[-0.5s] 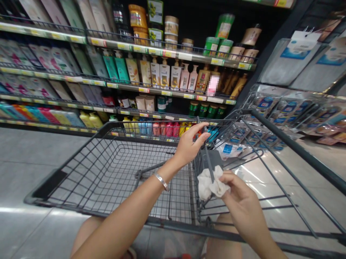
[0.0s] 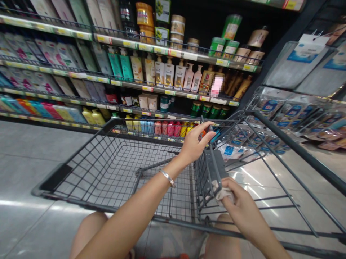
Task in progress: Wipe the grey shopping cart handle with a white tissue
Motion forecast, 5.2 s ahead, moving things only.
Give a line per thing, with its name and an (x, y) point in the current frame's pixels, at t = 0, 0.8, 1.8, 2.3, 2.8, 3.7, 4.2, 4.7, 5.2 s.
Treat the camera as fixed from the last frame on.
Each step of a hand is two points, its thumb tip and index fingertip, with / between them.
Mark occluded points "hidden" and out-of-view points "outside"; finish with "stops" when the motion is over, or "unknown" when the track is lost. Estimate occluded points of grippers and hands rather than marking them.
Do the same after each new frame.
grey shopping cart: (174, 173) (173, 171) (167, 171) (166, 172) (165, 175) (168, 176) (181, 174) (186, 174) (184, 175)
white tissue: (223, 191) (213, 201) (207, 187) (209, 194) (208, 175) (211, 172) (200, 167) (201, 161) (198, 160)
left hand: (214, 133)/(215, 125) (213, 129)/(214, 122) (213, 127)/(214, 121) (214, 129)/(215, 121) (215, 130)/(215, 123) (209, 130)/(213, 123) (198, 147)/(200, 145) (204, 155)/(201, 148) (204, 155)/(201, 150)
right hand: (223, 196)/(217, 193) (205, 198)/(202, 193) (215, 196)/(211, 194) (209, 196)/(203, 195) (207, 181)/(208, 182) (210, 173)/(210, 175) (201, 167)/(197, 166) (205, 163)/(203, 161) (199, 164)/(196, 162)

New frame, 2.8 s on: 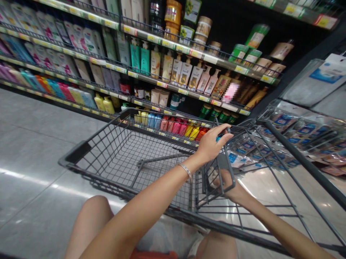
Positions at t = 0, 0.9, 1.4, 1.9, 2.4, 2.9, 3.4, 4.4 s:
grey shopping cart: (176, 170) (179, 171) (189, 172) (195, 173) (192, 174) stops
white tissue: (215, 178) (217, 176) (206, 169) (208, 163) (204, 161) (204, 158) (206, 166) (203, 155)
left hand: (232, 135)/(233, 128) (226, 134)/(231, 127) (208, 148)/(211, 147) (214, 158)/(211, 151) (214, 158)/(210, 152) (212, 159)/(210, 153) stops
right hand: (213, 183)/(214, 184) (216, 176)/(215, 179) (207, 169)/(203, 167) (211, 166)/(209, 163) (205, 166)/(202, 164) (202, 169)/(201, 153) (208, 172)/(205, 172) (203, 159)/(201, 158)

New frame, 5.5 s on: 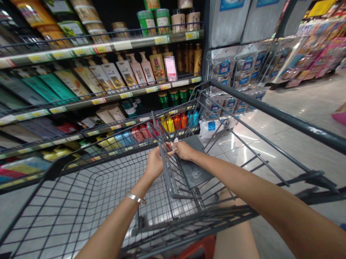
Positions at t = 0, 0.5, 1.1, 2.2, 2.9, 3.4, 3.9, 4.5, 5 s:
white tissue: (174, 146) (179, 156) (178, 160) (176, 150) (181, 155) (179, 168) (193, 189) (190, 149) (199, 182)
right hand: (174, 151)/(171, 151) (182, 161)/(179, 161) (184, 165)/(177, 162) (178, 158)/(172, 154) (186, 159)/(183, 157) (186, 175)/(179, 171) (196, 190)/(194, 189) (196, 151)/(190, 145) (200, 179)/(191, 179)

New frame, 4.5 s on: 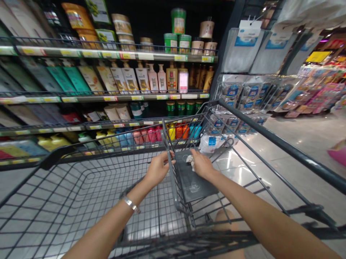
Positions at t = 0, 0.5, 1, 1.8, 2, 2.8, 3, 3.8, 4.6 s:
grey shopping cart: (159, 187) (157, 190) (159, 188) (160, 185) (160, 185) (159, 185) (160, 186) (144, 197) (145, 179)
white tissue: (191, 161) (196, 197) (193, 151) hidden hidden hidden hidden (213, 247) (213, 172)
left hand: (175, 162)/(176, 156) (175, 162)/(178, 158) (175, 161)/(177, 156) (177, 160)/(177, 155) (177, 161)/(178, 156) (176, 159)/(178, 154) (176, 159)/(179, 154) (110, 256)/(119, 253) (149, 203)/(146, 214)
right hand: (197, 164)/(191, 157) (197, 194)/(187, 193) (193, 156)/(192, 154) (197, 187)/(191, 182) (197, 187)/(191, 184) (189, 162)/(187, 160) unknown

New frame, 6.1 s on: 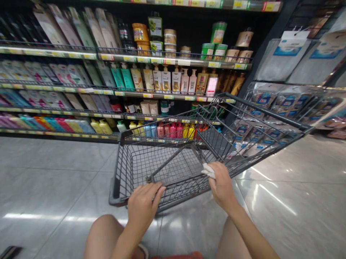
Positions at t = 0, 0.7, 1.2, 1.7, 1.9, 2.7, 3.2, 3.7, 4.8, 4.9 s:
grey shopping cart: (184, 158) (182, 159) (179, 153) (179, 156) (180, 156) stops
white tissue: (208, 170) (205, 163) (201, 149) (208, 159) (198, 163) (206, 159) (211, 158) (208, 161) (210, 163) (216, 159)
left hand: (163, 188)/(162, 186) (161, 182)/(158, 182) (162, 167)/(160, 168) (159, 169)/(157, 169) (160, 168)/(159, 168) (161, 168)/(158, 168) (161, 168)/(158, 169) (163, 170)/(160, 170) stops
right hand: (211, 176)/(203, 166) (209, 169)/(202, 160) (204, 155)/(198, 147) (208, 165)/(208, 155) (197, 167)/(199, 159) (205, 163)/(206, 157) (211, 159)/(214, 152) (205, 163)/(207, 156) (207, 163)/(208, 158) (212, 160)/(215, 156)

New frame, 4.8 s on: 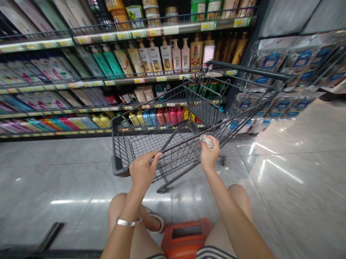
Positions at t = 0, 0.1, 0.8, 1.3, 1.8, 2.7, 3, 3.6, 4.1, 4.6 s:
grey shopping cart: (176, 137) (177, 136) (181, 133) (182, 131) stops
white tissue: (207, 141) (214, 137) (217, 132) (209, 135) (245, 116) (243, 118) (232, 124) (240, 116) (210, 143) (213, 132)
left hand: (159, 154)/(158, 154) (159, 153)/(158, 154) (174, 149)/(172, 143) (205, 127)/(201, 134) (203, 129)/(196, 137) stops
right hand: (204, 142)/(205, 137) (210, 138)/(213, 134) (212, 134)/(215, 129) (203, 140)/(209, 129) (240, 120)/(252, 114) (239, 124)/(244, 116) (229, 127)/(232, 119) (238, 122)/(243, 112) (209, 147)/(210, 140) (213, 136)/(216, 127)

